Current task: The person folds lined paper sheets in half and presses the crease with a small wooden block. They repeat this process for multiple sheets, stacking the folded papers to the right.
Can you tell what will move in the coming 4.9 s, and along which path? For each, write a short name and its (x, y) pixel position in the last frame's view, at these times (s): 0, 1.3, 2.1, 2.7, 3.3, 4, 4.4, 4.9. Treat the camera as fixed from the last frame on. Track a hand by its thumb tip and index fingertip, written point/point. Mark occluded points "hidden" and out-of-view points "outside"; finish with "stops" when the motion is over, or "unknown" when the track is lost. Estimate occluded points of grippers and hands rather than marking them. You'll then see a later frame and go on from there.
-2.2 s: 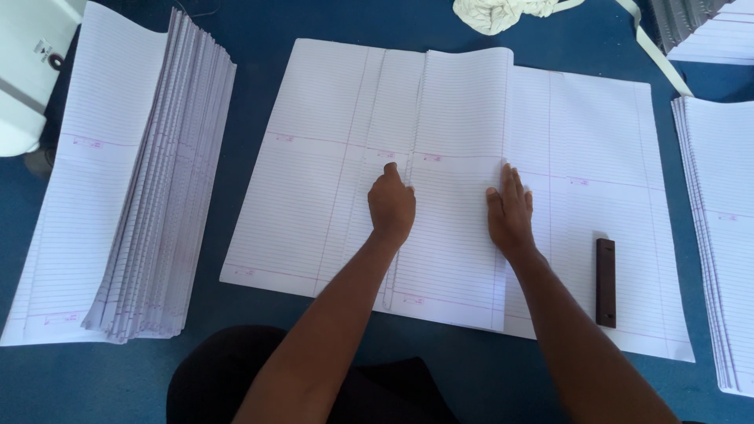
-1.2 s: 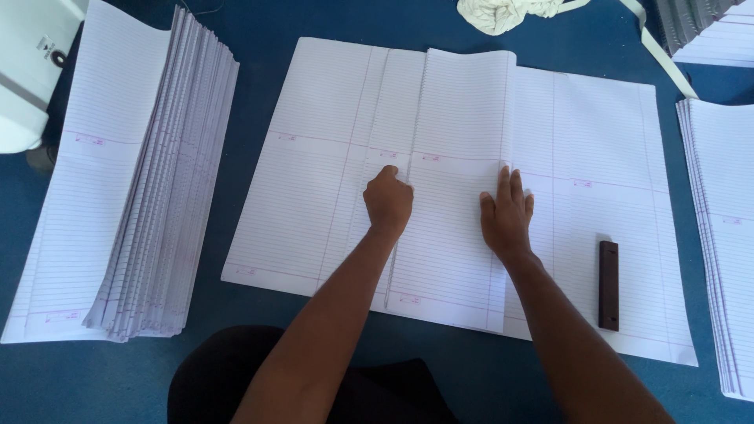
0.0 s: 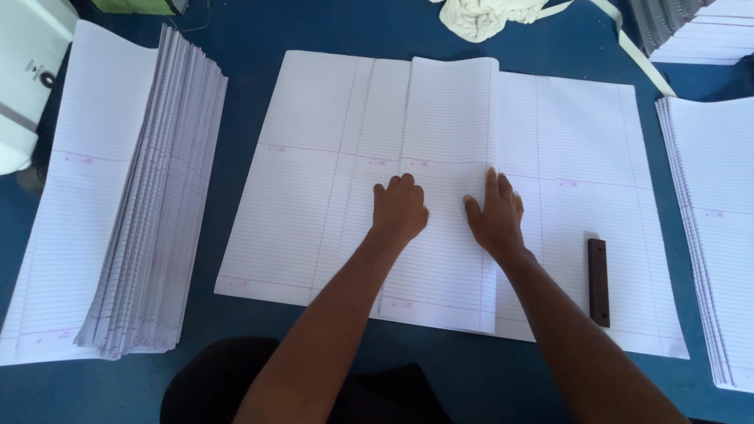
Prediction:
dark brown wooden block: (598, 283) (599, 292) (491, 219) (493, 207) (498, 154) (495, 107) (492, 81) (488, 81)
left hand: (418, 209)/(412, 209) (415, 228)/(444, 195) (422, 228)/(447, 196) (428, 218)/(439, 201) (426, 218)/(439, 198) (430, 221)/(438, 197) stops
right hand: (467, 197)/(495, 169) (591, 300)/(605, 289) (507, 237)/(487, 208) (510, 226)/(490, 203) (512, 174)/(495, 153) (508, 130)/(495, 109) (503, 105)/(495, 85) (499, 102)/(492, 85)

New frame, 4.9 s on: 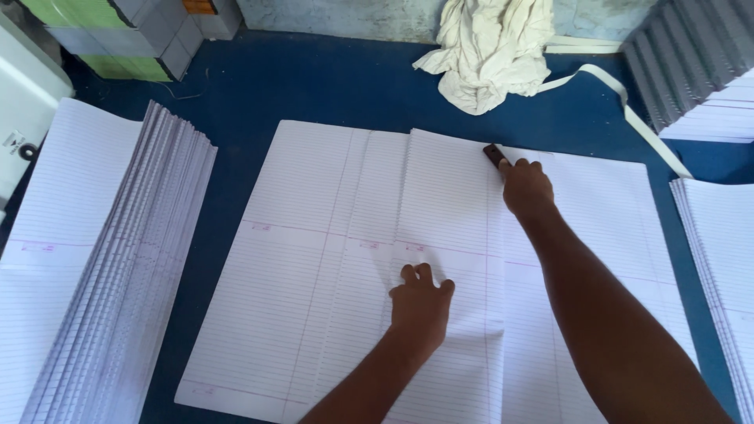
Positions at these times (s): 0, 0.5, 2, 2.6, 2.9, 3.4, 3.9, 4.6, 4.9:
dark brown wooden block: (502, 164) (511, 211) (513, 388) outside outside outside outside (675, 423) outside
lined paper sheet: (448, 266) (454, 273) (466, 282) (467, 289) (470, 299) (471, 291) (470, 289) (468, 292) (464, 296)
left hand: (430, 318)/(440, 285) (435, 306)/(447, 283) (429, 328)/(428, 314) (437, 326)/(424, 316) (427, 352)/(424, 318) (426, 359)/(400, 319) (424, 348)/(395, 314) stops
right hand: (512, 181)/(505, 161) (526, 228)/(510, 203) (538, 393)/(503, 357) outside outside outside outside/(629, 387) (657, 423)/(664, 410) (606, 388)/(629, 364)

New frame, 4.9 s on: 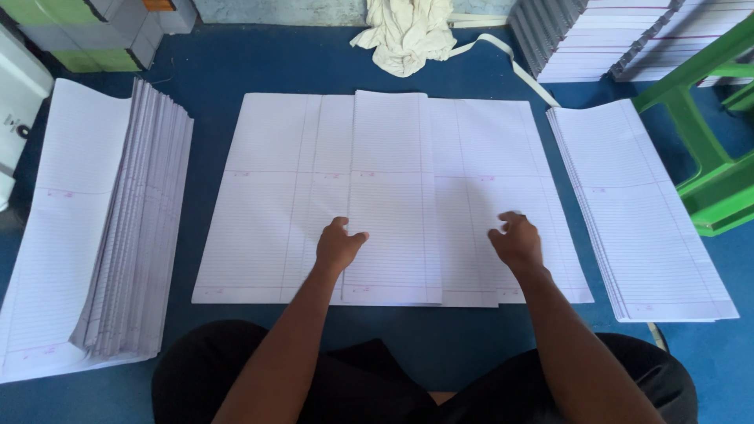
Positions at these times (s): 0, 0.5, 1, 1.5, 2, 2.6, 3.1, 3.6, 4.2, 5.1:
lined paper sheet: (392, 192) (397, 192) (411, 194) (439, 186) (523, 169) (625, 173) (640, 196) (640, 206) stops
left hand: (367, 234)/(344, 221) (378, 240)/(357, 224) (388, 243)/(369, 227) (393, 244)/(377, 230) (394, 244)/(380, 233) (392, 243)/(381, 234) (391, 245)/(382, 237) (390, 246)/(381, 238) (392, 249)/(383, 240) (305, 235)/(293, 238)
right hand: (492, 233)/(505, 216) (445, 237)/(460, 226) (450, 226)/(454, 231) (481, 208)/(487, 203) (563, 191)/(568, 189) (666, 208)/(673, 206) (682, 228)/(687, 228) (687, 240)/(704, 246) (667, 223)/(681, 219) (485, 231)/(498, 243)

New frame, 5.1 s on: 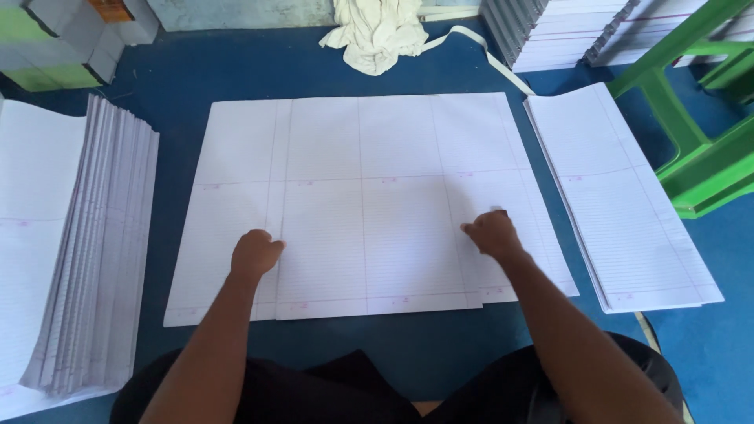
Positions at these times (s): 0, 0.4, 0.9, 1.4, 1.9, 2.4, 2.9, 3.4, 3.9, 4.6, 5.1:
lined paper sheet: (363, 200) (361, 198) (363, 199) (361, 200) (361, 201) (363, 201) (361, 198) (360, 204) (371, 202) (391, 201) (390, 201)
left hand: (283, 242)/(271, 247) (284, 243)/(279, 242) (290, 243)/(281, 241) (293, 242)/(280, 242) (292, 243)/(285, 256) (296, 243)/(288, 256) (285, 237)/(276, 251) (286, 238)/(282, 244) (295, 240)/(296, 242) (321, 238)/(321, 246) (319, 241)/(317, 250)
right hand: (463, 225)/(476, 236) (457, 231)/(465, 234) (461, 232)/(468, 230) (461, 233)/(465, 231) (457, 226)/(461, 230) (450, 229)/(453, 227) (451, 229)/(456, 231) (458, 221)/(461, 230) (472, 216)/(478, 228) (475, 199)/(479, 212) (425, 207)/(432, 219)

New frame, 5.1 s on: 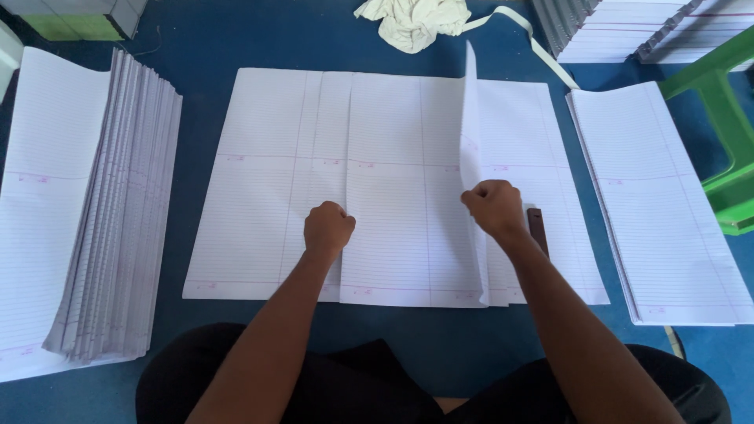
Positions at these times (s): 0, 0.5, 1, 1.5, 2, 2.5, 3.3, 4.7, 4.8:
lined paper sheet: (425, 186) (431, 180) (410, 178) (405, 178) (391, 177) stops
left hand: (348, 221)/(346, 230) (349, 220)/(353, 218) (382, 202)/(377, 217) (371, 206)/(368, 210) (354, 207)/(351, 210) (351, 207)/(347, 211) (341, 205)/(329, 190) stops
right hand: (466, 197)/(471, 210) (413, 208)/(419, 219) (377, 212)/(387, 226) (371, 213)/(380, 221) (415, 191)/(423, 181) (418, 191)/(431, 178) (418, 189)/(430, 172) (412, 195)/(424, 173) (412, 196)/(424, 173)

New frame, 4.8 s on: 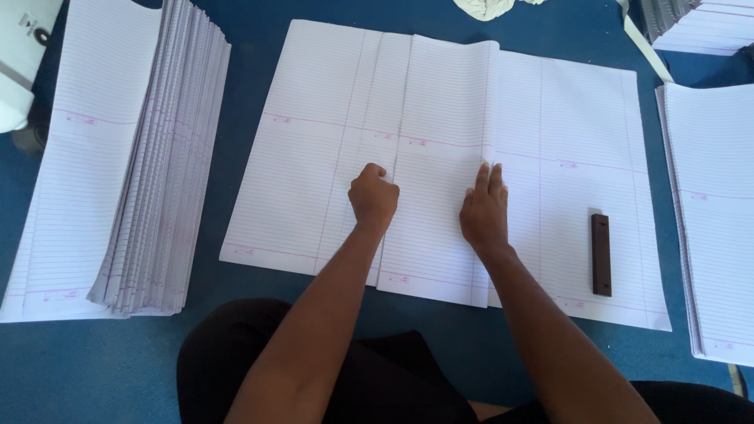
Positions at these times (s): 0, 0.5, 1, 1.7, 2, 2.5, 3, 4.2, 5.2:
dark brown wooden block: (601, 254) (601, 254) (601, 254) (601, 260) (597, 228) (489, 168) (492, 186) (492, 107) (486, 60)
left hand: (385, 187)/(381, 173) (404, 185)/(407, 180) (422, 212)/(422, 166) (416, 211)/(433, 164) (418, 211)/(434, 164) (419, 210)/(434, 163) (420, 206)/(433, 165) (425, 192)/(428, 166) (421, 194)/(426, 158)
right hand: (471, 187)/(487, 163) (469, 189)/(487, 165) (522, 187)/(529, 171) (587, 265)/(604, 253) (588, 233)/(605, 213) (509, 180)/(484, 164) (503, 204)/(485, 192) (501, 130)/(488, 118) (499, 84)/(485, 70)

